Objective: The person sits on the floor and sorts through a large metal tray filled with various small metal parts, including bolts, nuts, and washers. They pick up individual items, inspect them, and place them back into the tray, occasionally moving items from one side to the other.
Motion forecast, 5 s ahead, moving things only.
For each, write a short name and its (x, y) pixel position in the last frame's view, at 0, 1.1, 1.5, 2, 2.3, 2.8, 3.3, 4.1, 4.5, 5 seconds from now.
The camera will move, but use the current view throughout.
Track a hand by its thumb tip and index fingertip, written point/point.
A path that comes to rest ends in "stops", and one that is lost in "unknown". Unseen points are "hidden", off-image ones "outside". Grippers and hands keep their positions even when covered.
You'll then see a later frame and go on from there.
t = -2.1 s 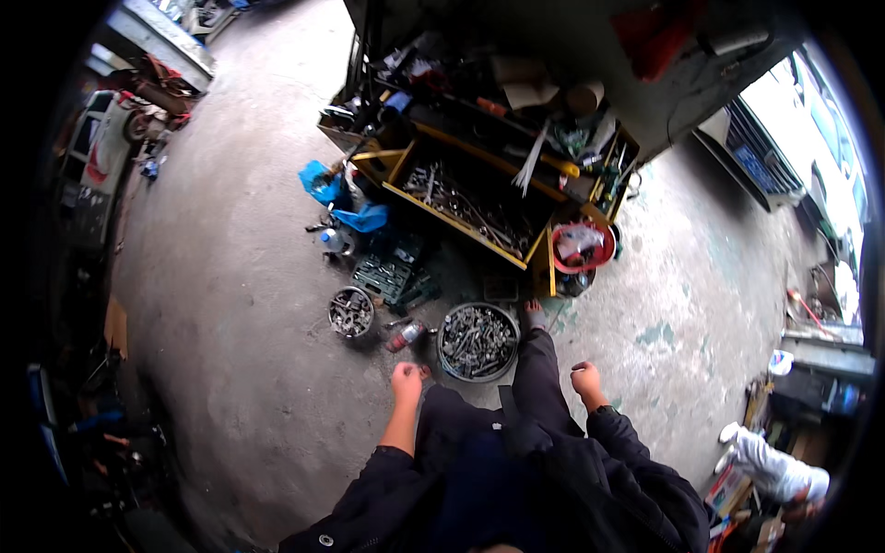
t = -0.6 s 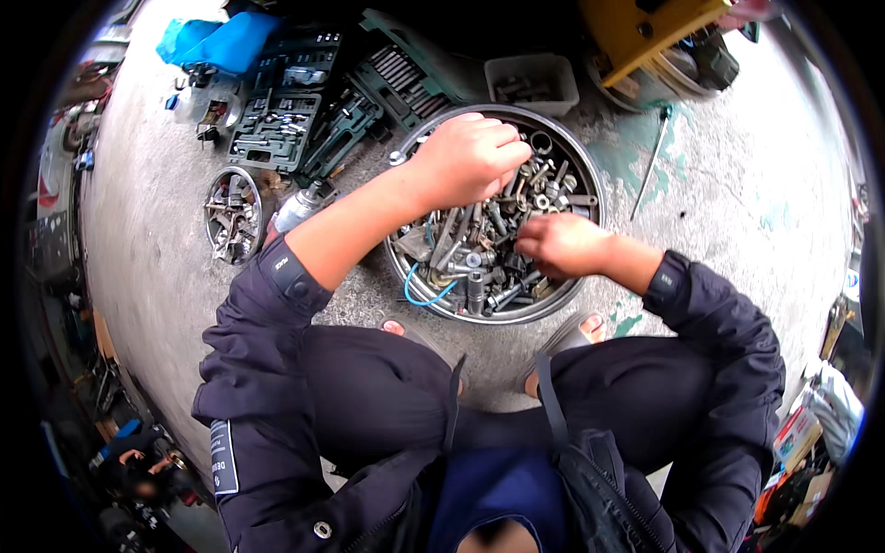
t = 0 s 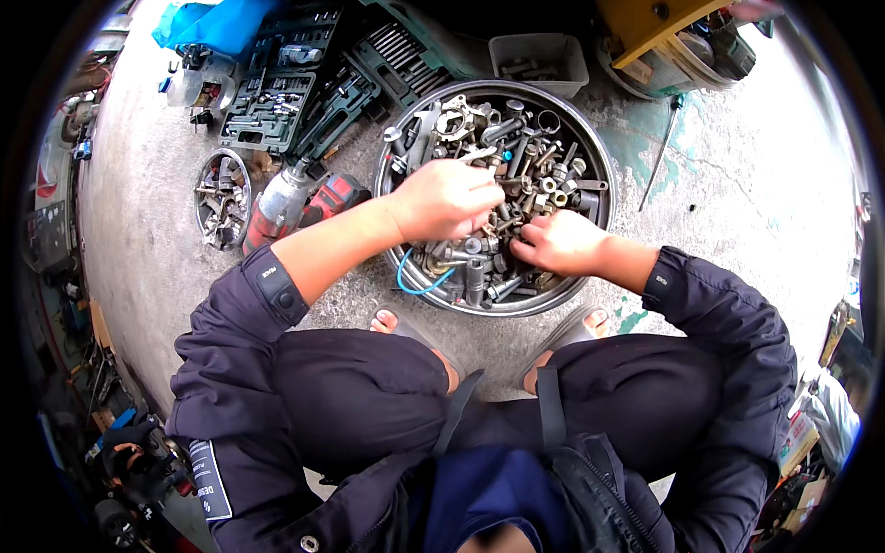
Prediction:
long steel bolt: (510, 285) (509, 285) (509, 285) (512, 286) (533, 204) (548, 171) (554, 173) (568, 181) stops
silver deep socket: (474, 281) hidden hidden (483, 287) (475, 259) (488, 264) (523, 238) hidden hidden (518, 247)
left hand: (486, 209)/(485, 202) (467, 301)/(492, 284) (465, 295)/(481, 278) (459, 288)/(472, 267) (456, 271)/(465, 239) (470, 251)/(475, 231) (527, 293)/(543, 280) (515, 287)/(530, 264) (520, 280)/(531, 262) (509, 228)/(532, 199)
right hand: (536, 254)/(527, 244) (534, 288)/(531, 262) (531, 286)/(524, 259) (537, 280)/(531, 265) (562, 199)/(561, 191) (570, 181)/(564, 157) (556, 217)/(551, 204) (551, 245)/(550, 235) (554, 244)/(553, 233) (549, 275)/(546, 268)

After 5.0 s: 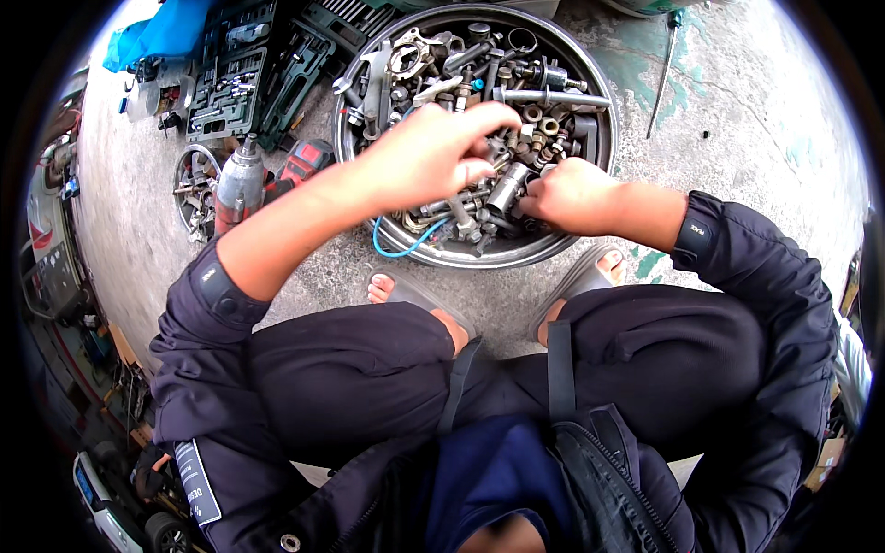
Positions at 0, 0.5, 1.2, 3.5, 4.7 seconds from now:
left hand: (489, 167)/(511, 131) (447, 112)/(465, 103) (498, 260)/(507, 253) (468, 220)/(471, 213) (461, 169)/(466, 160)
right hand: (549, 215)/(545, 207) (556, 213)/(557, 213) (534, 144)/(526, 131) (526, 211)/(531, 193) (532, 226)/(534, 219)

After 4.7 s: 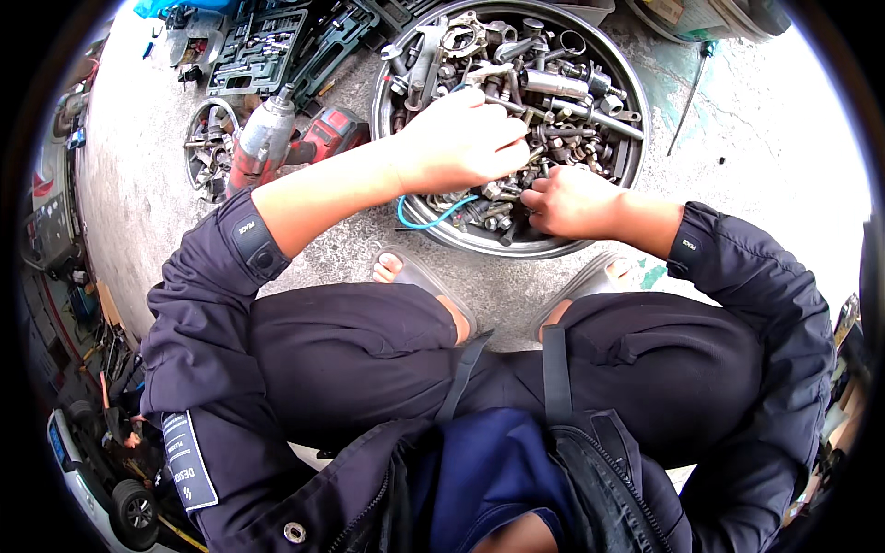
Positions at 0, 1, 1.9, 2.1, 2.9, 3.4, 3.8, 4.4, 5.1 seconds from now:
left hand: (501, 153)/(508, 145) (545, 221)/(562, 213) (502, 119)/(517, 103) (517, 202)/(528, 191) (544, 226)/(537, 219) (447, 140)/(458, 135) (420, 91)/(430, 83) (499, 155)/(497, 144) (503, 247)/(500, 240)
right hand: (554, 222)/(556, 216) (583, 108)/(584, 99) (587, 109)/(587, 99) (576, 109)/(576, 99) (578, 128)/(576, 119) (581, 127)/(582, 119) (567, 187)/(563, 175) (557, 208)/(564, 203) (575, 212)/(575, 209)

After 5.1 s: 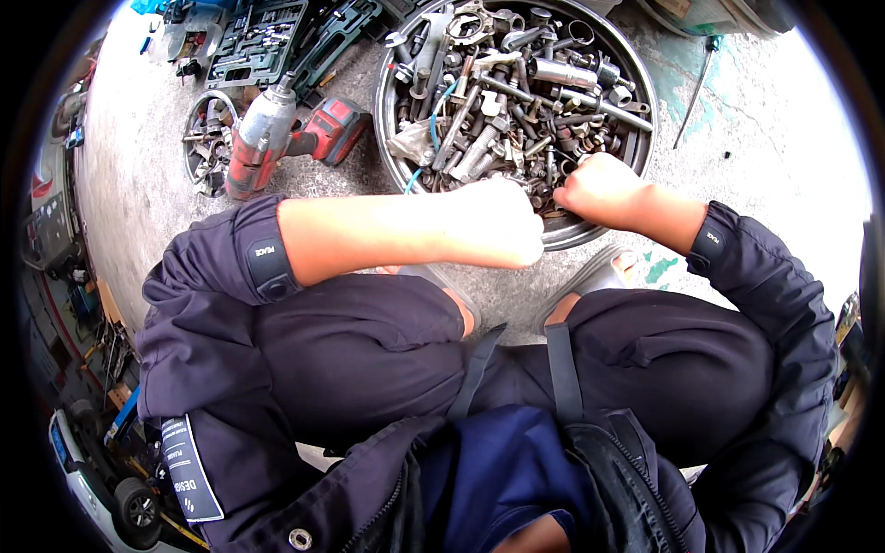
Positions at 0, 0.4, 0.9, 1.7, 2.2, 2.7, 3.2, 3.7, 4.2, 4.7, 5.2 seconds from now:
left hand: (508, 240)/(505, 232) (516, 247)/(511, 232) (509, 250)/(503, 237) (480, 72)/(461, 52) (472, 81)/(464, 64) (479, 80)/(472, 62) (486, 72)/(477, 62) (485, 78)/(479, 67) (487, 79)/(483, 66) (476, 24)/(466, 24) (514, 221)/(515, 215)
right hand: (581, 205)/(581, 202) (585, 209)/(581, 207) (588, 212)/(585, 207) (551, 102)/(548, 96) (572, 209)/(581, 212) (549, 228)/(569, 229) (587, 204)/(595, 203) (580, 202)/(597, 202) (577, 210)/(588, 202) (555, 37)/(570, 51) (573, 170)/(579, 164)

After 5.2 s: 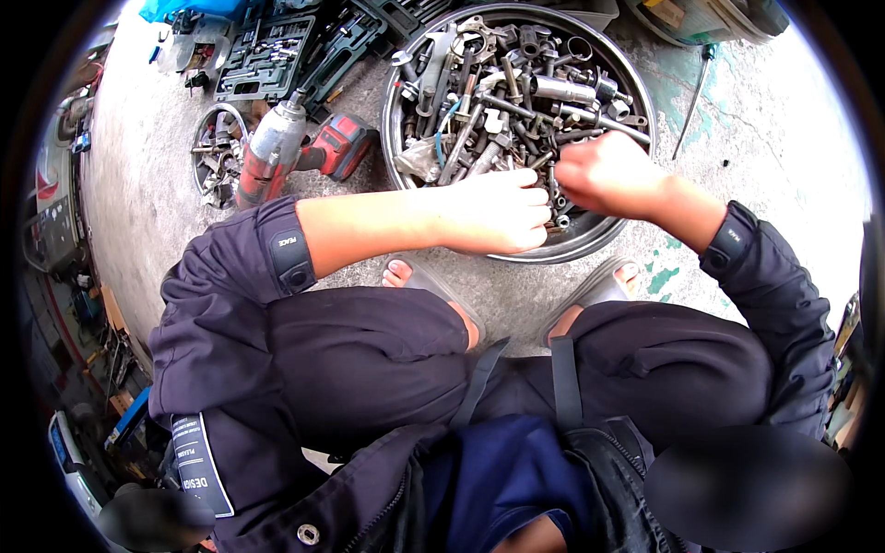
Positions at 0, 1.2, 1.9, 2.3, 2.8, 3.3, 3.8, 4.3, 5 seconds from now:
left hand: (517, 235)/(518, 229) (530, 159)/(522, 146) (532, 173)/(526, 165) (533, 200)/(524, 188) (536, 201)/(527, 191) (534, 229)/(549, 221) (524, 216)/(549, 209) (506, 230)/(531, 210) (512, 233)/(528, 214)
right hand: (573, 184)/(579, 178) (568, 196)/(572, 182) (558, 105)/(572, 94) (585, 197)/(582, 190) (546, 102)/(543, 83) (569, 81)/(568, 82) (576, 101)/(581, 112) (563, 159)/(564, 156) (677, 197)/(672, 193)

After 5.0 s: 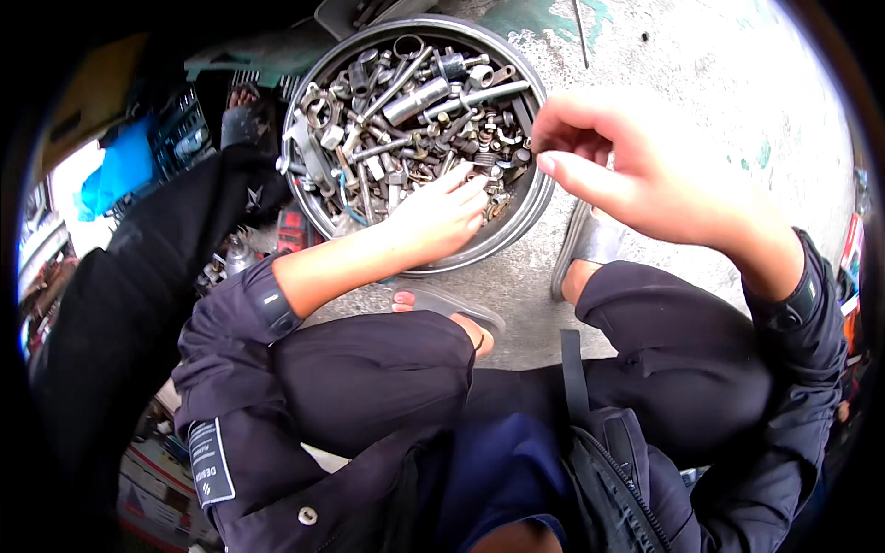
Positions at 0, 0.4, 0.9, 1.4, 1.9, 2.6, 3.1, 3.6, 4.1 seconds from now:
left hand: (467, 231)/(474, 207) (487, 210)/(505, 190) (486, 215)/(490, 201) (474, 227)/(497, 203) (460, 223)/(485, 204) (462, 228)/(466, 222) (460, 232)/(468, 221) (386, 160)/(406, 156) (427, 211)/(431, 199)
right hand: (555, 155)/(556, 145) (639, 192)/(631, 198) (652, 197)/(637, 202) (660, 205)/(646, 214) (650, 204)/(633, 210) (628, 188)/(615, 196) (623, 187)/(616, 193) (629, 191)/(621, 197) (629, 184)/(628, 197)

